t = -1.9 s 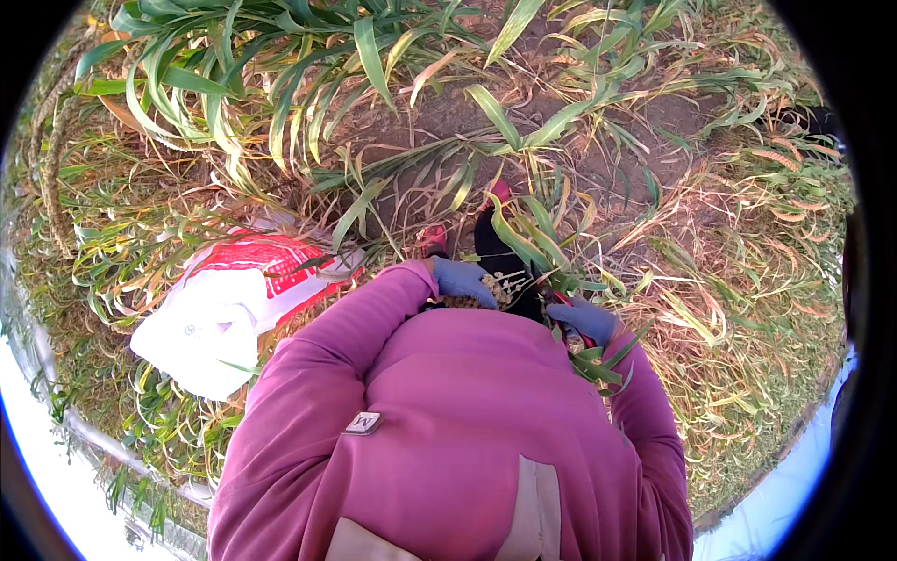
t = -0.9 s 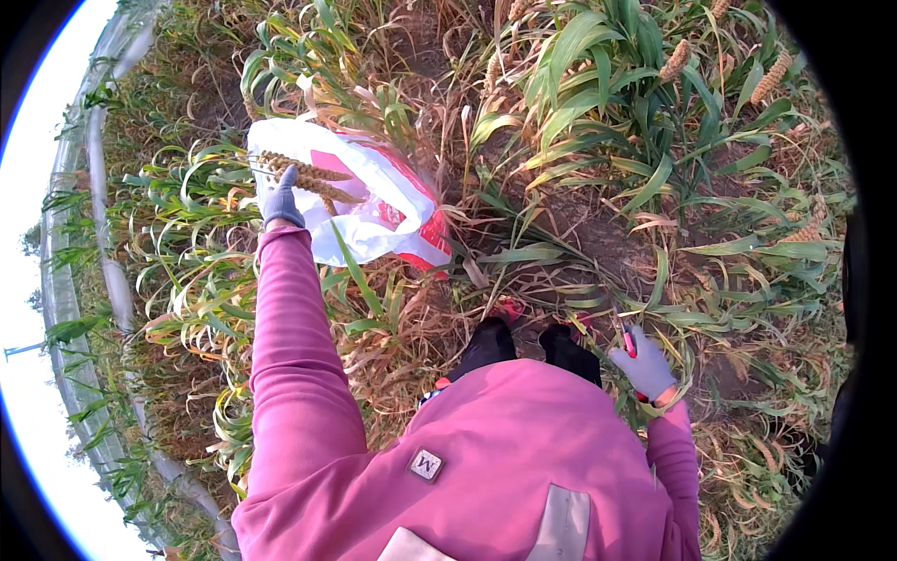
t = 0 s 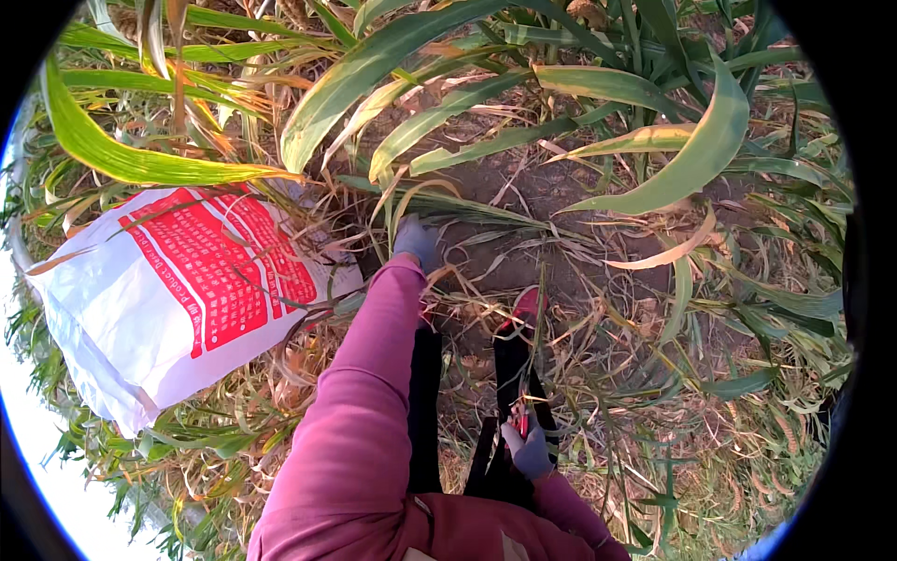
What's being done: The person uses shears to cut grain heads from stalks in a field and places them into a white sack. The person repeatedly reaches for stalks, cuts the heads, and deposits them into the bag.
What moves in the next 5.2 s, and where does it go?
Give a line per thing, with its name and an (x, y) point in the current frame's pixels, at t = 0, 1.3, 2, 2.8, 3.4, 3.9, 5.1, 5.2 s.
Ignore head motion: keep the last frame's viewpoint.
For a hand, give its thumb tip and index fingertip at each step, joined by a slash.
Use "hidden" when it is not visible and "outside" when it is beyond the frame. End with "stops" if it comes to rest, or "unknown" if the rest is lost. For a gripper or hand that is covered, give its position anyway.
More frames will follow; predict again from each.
red-handled pruning shears: (523, 418) (488, 434) (532, 434) outside outside outside hidden hidden
slender millet head: hidden (407, 429) (391, 433) (278, 545) outside (105, 301) hidden hidden
left hand: (435, 228)/(421, 216) (420, 400)/(426, 402) (396, 454)/(395, 438) (260, 545)/(302, 539) outside/(309, 534) (86, 303)/(100, 291) unknown
right hand: (503, 428)/(512, 413) (465, 447)/(475, 427) (516, 436)/(518, 434) outside/(291, 525) outside outside unknown

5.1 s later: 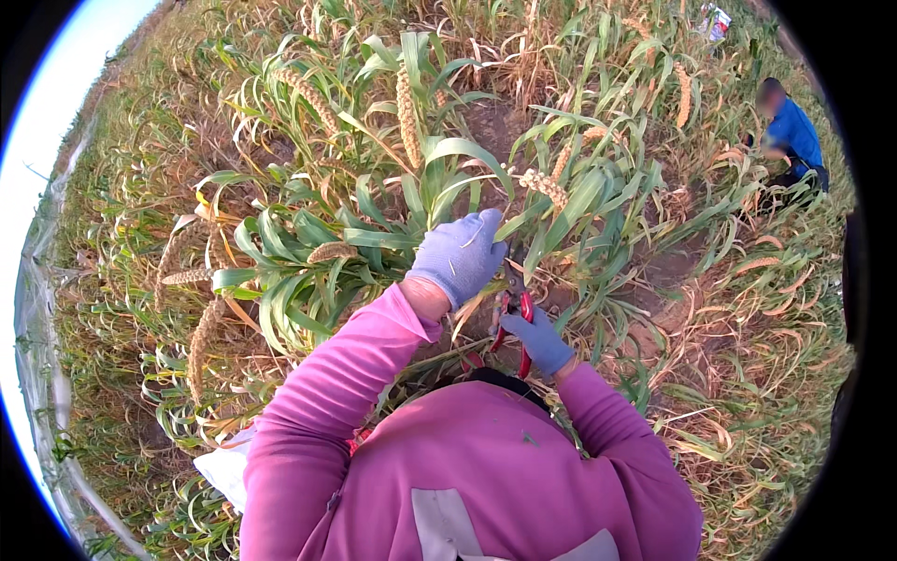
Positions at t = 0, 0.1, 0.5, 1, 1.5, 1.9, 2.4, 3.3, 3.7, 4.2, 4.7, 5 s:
red-handled pruning shears: (516, 299) (515, 286) (522, 275) (429, 308) (460, 275) (452, 320) (426, 336) (413, 329) (436, 308) (411, 338) (411, 334) (388, 347)
curved millet head: (544, 185) (538, 186) (498, 244) (387, 363) hidden hidden hidden hidden (316, 443) (254, 494) hidden hidden
short millet head: (331, 252) (331, 252) (331, 252) (331, 252) (331, 252) (333, 266) (375, 350) (374, 362) (300, 396) (213, 497) hidden hidden
left hand: (497, 244)/(491, 223) (497, 215)/(492, 205) (420, 207)/(440, 225) (387, 309)/(398, 328) (363, 292)/(355, 281) (336, 282)/(322, 270) (377, 383)/(367, 365) (372, 399)/(371, 382) (312, 416)/(308, 399) (232, 500)/(232, 490) (275, 468)/(276, 468) (208, 434)/(193, 426)
right hand: (504, 320)/(499, 304) (504, 312)/(499, 297) (513, 296)/(508, 287) (439, 332)/(426, 298) (455, 299)/(449, 291) (455, 345)/(456, 335) (421, 357)/(417, 333) (415, 341)/(407, 332) (432, 324)/(427, 320) (422, 356)/(422, 349) (416, 357)/(416, 348) (391, 372)/(396, 347)

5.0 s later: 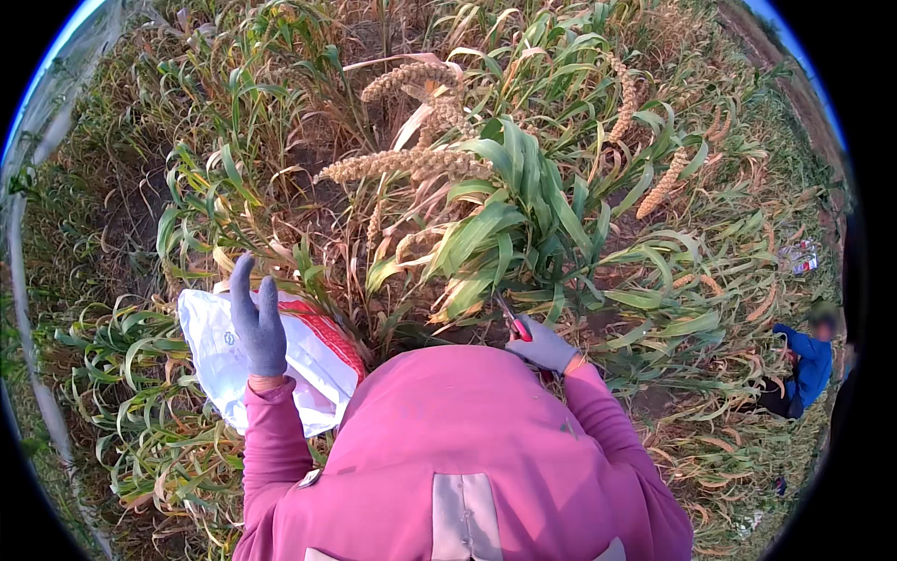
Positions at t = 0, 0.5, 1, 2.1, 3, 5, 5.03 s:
red-handled pruning shears: (513, 323) (505, 324) (500, 293) (556, 251) (519, 278) (511, 276) (511, 274)
bunch of thick millet heads: (399, 164) (421, 203) (441, 240) (403, 284) (434, 247) (446, 213) (450, 213)
left hand: (269, 288)/(251, 264) (442, 202)/(451, 112) (450, 260)/(449, 231) (398, 303)/(386, 276) (460, 223)/(460, 202) (450, 232)/(453, 210) (452, 234)/(456, 212)
right hand: (508, 346)/(513, 326) (497, 360)/(502, 327) (490, 324)/(491, 306) (540, 260)/(536, 243) (505, 294)/(500, 293) (497, 293)/(495, 305) (498, 291)/(497, 305)

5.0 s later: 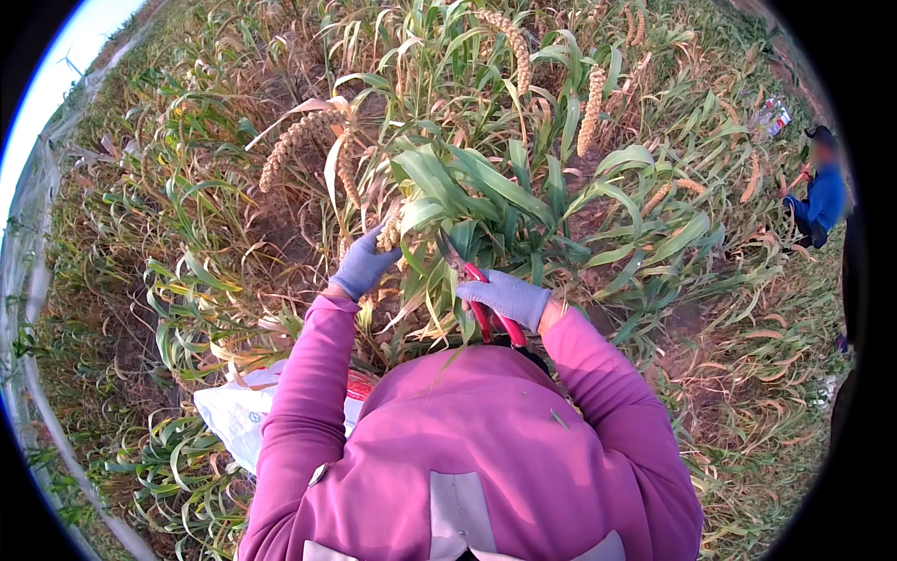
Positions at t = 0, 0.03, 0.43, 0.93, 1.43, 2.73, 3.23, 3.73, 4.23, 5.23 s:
red-handled pruning shears: (467, 272) (467, 270) (472, 262) (485, 267) (467, 305) (466, 272) (405, 346) (512, 241) (503, 259) (567, 235)
bunch of thick millet heads: (390, 236) (393, 234) (408, 264) (371, 262) (395, 301) (245, 466) hidden hidden hidden hidden
small millet head: hidden hidden hidden hidden hidden (361, 291) (361, 291) (411, 234) (455, 226) (429, 176)
left hand: (401, 251)/(398, 228) (403, 252)/(401, 229) (422, 281)/(422, 259) (380, 257)/(382, 250) (389, 295)/(401, 293) (219, 463)/(224, 451) (256, 376)/(257, 366) (414, 248)/(406, 232) (461, 243)/(449, 237) (445, 186)/(433, 180)
right hand: (458, 294)/(464, 305) (458, 291)/(466, 304) (456, 277)/(462, 276) (478, 285)/(479, 286) (467, 330)/(470, 321) (462, 290)/(457, 281) (409, 359)/(400, 335) (498, 233)/(500, 248) (492, 271)/(500, 280) (572, 218)/(563, 221)

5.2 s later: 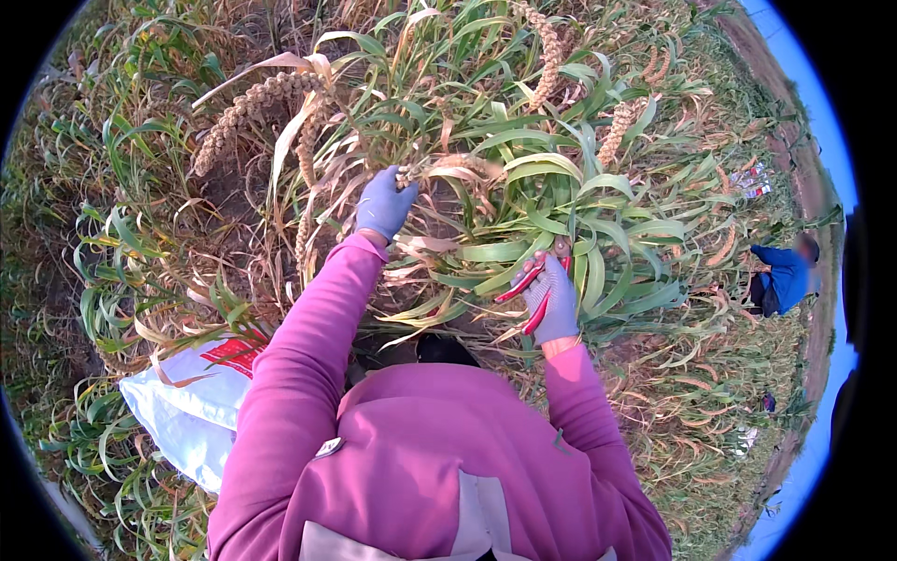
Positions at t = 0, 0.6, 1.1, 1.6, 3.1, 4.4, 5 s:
red-handled pruning shears: (540, 273) (547, 274) (441, 273) (506, 317) (382, 281) (371, 304) (345, 322)
small millet head: (406, 178) (489, 198) (414, 304) (427, 241) (215, 433) hidden hidden
tapered millet head: (301, 238) (301, 238) (301, 238) (301, 238) (301, 238) (337, 255) (262, 256)
left hand: (418, 185)/(405, 175) (482, 219)/(480, 208) (452, 263)/(466, 250) (437, 255)/(434, 245) (206, 419)/(202, 416) (343, 285)/(333, 275) (279, 274)/(281, 279)
right hand: (549, 258)/(539, 258) (546, 271)/(534, 264) (433, 291)/(428, 281) (510, 294)/(509, 293) (376, 290)/(375, 288) (376, 318)/(379, 287) (350, 335)/(361, 317)

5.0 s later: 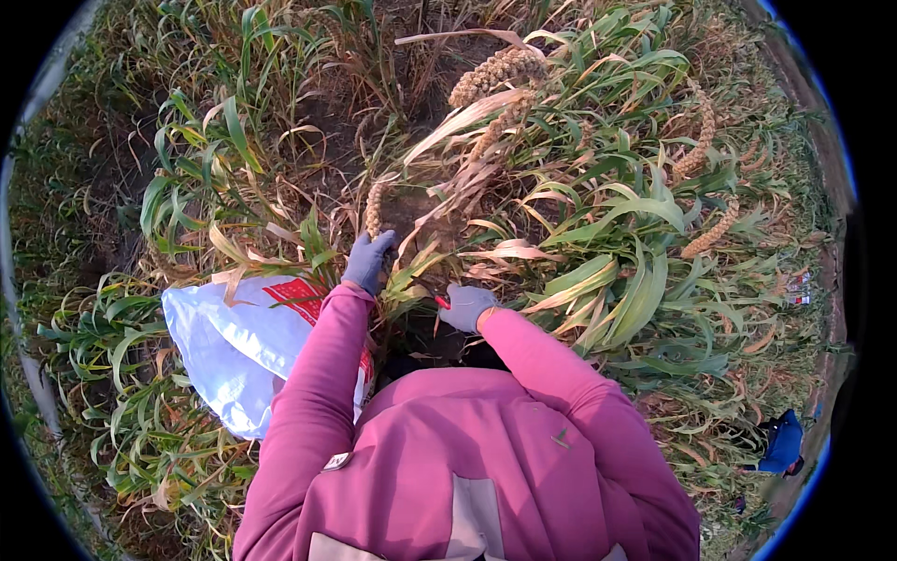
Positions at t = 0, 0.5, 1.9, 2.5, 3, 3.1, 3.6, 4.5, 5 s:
red-handled pruning shears: (440, 299) (534, 221) (557, 171) (529, 182) (515, 197) (513, 195) (508, 191) (551, 193) (536, 224)
tapered millet head: (376, 208) (331, 22) (474, 125) (446, 188) (424, 206) (423, 207) (430, 224) (112, 411) hidden
large arched millet head: (493, 72) (493, 72) (513, 120) (476, 169) (445, 189) (442, 189) (446, 207) (113, 379) hidden
left hand: (394, 231)/(392, 237) (442, 135)/(447, 83) (496, 156)/(500, 159) (463, 213)/(470, 212) (439, 231)/(443, 223) (437, 234)/(442, 226) (438, 253)/(442, 242) (152, 383)/(166, 354) (263, 354)/(251, 347)
right hand: (443, 313)/(456, 299) (526, 227)/(518, 232) (547, 182)/(545, 165) (520, 193)/(507, 193) (515, 216)/(508, 220) (513, 214)/(504, 218) (506, 216)/(515, 216) (545, 196)/(535, 191) (529, 231)/(522, 232)

